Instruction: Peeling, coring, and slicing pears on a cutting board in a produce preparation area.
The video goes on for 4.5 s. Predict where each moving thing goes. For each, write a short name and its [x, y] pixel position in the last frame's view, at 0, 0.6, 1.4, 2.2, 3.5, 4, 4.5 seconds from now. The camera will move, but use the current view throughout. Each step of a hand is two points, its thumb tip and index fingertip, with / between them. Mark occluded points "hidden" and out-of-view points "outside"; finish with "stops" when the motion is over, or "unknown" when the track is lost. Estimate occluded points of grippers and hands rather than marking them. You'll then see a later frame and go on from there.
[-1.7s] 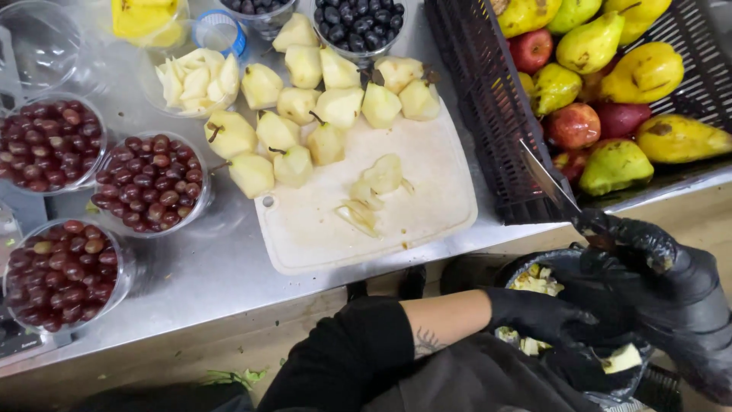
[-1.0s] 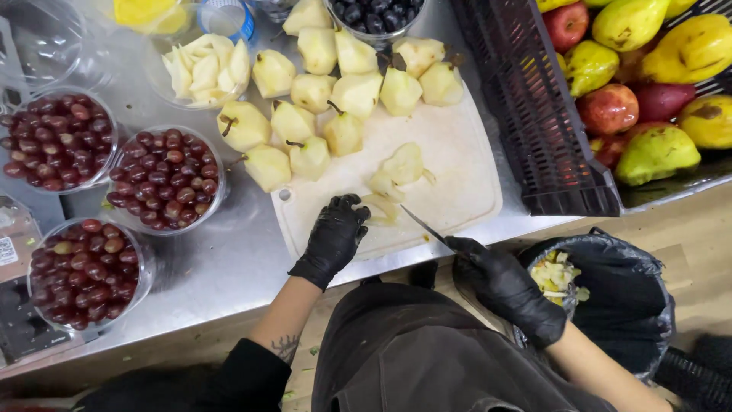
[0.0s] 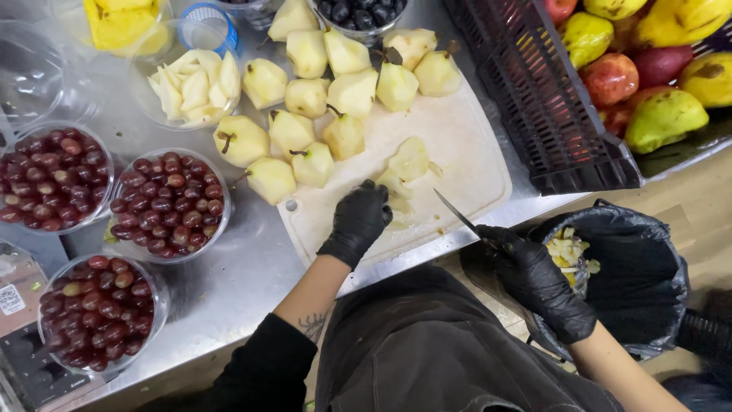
kitchen knife: [469, 224] [526, 235] [595, 255] [626, 259] [473, 225] [476, 210] [502, 220]
long peeled pear slice: [397, 220] [398, 225] [398, 225] [385, 229] [185, 39] [168, 49] [168, 49]
peeled pear chunk: [392, 183] [392, 183] [392, 183] [392, 183] [392, 183] [392, 183] [376, 185]
left hand: [384, 209]/[382, 199] [375, 200]/[383, 188] [362, 192]/[351, 183] [360, 231]/[366, 209] [166, 42]/[161, 33] [320, 149]/[314, 125] [372, 192]/[369, 174]
right hand: [485, 257]/[480, 229] [555, 269]/[546, 256] [617, 294]/[614, 263] [644, 297]/[649, 272] [514, 255]/[490, 243] [503, 260]/[498, 229] [534, 263]/[524, 232]

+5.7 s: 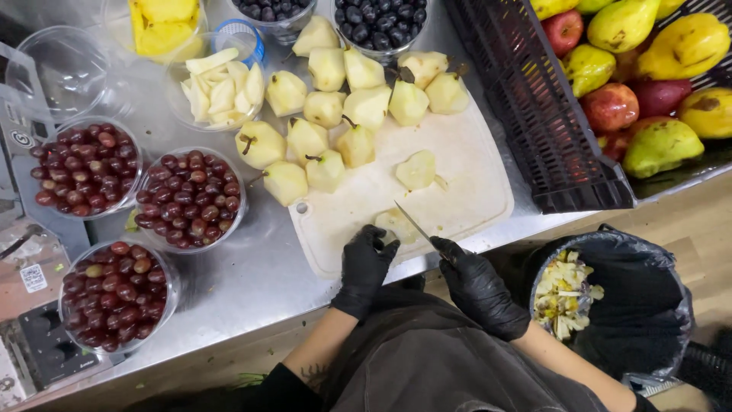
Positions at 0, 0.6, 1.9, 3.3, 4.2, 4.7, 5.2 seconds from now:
kitchen knife: [427, 237] [411, 237] [428, 237] [426, 234] [420, 239] [417, 247] [399, 236]
peeled pear chunk: [393, 225] [393, 223] [388, 223] [375, 210] [378, 208] [371, 208] [371, 208]
left hand: [399, 244]/[386, 236] [397, 240]/[377, 207] [385, 234]/[371, 220] [368, 204]/[360, 202] [368, 218]/[364, 191] [366, 234]/[363, 215] [366, 238]/[354, 236]
right hand: [443, 266]/[434, 239] [435, 274]/[421, 241] [444, 266]/[437, 243] [443, 256]/[434, 234] [435, 261]/[428, 241] [440, 270]/[429, 253] [421, 261]/[408, 235]

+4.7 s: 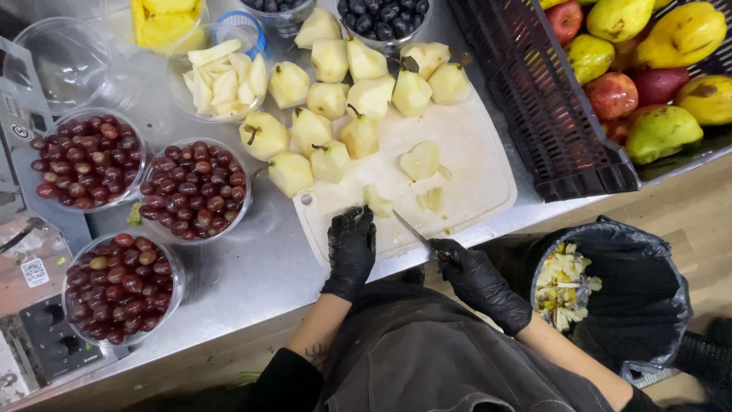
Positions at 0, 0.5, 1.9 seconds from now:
kitchen knife: [423, 240] [405, 228] [404, 246]
left hand: [371, 228]/[368, 209] [371, 232]/[360, 230] [371, 223]/[363, 206]
right hand: [446, 262]/[434, 245] [428, 253]/[415, 227] [428, 270]/[415, 249]

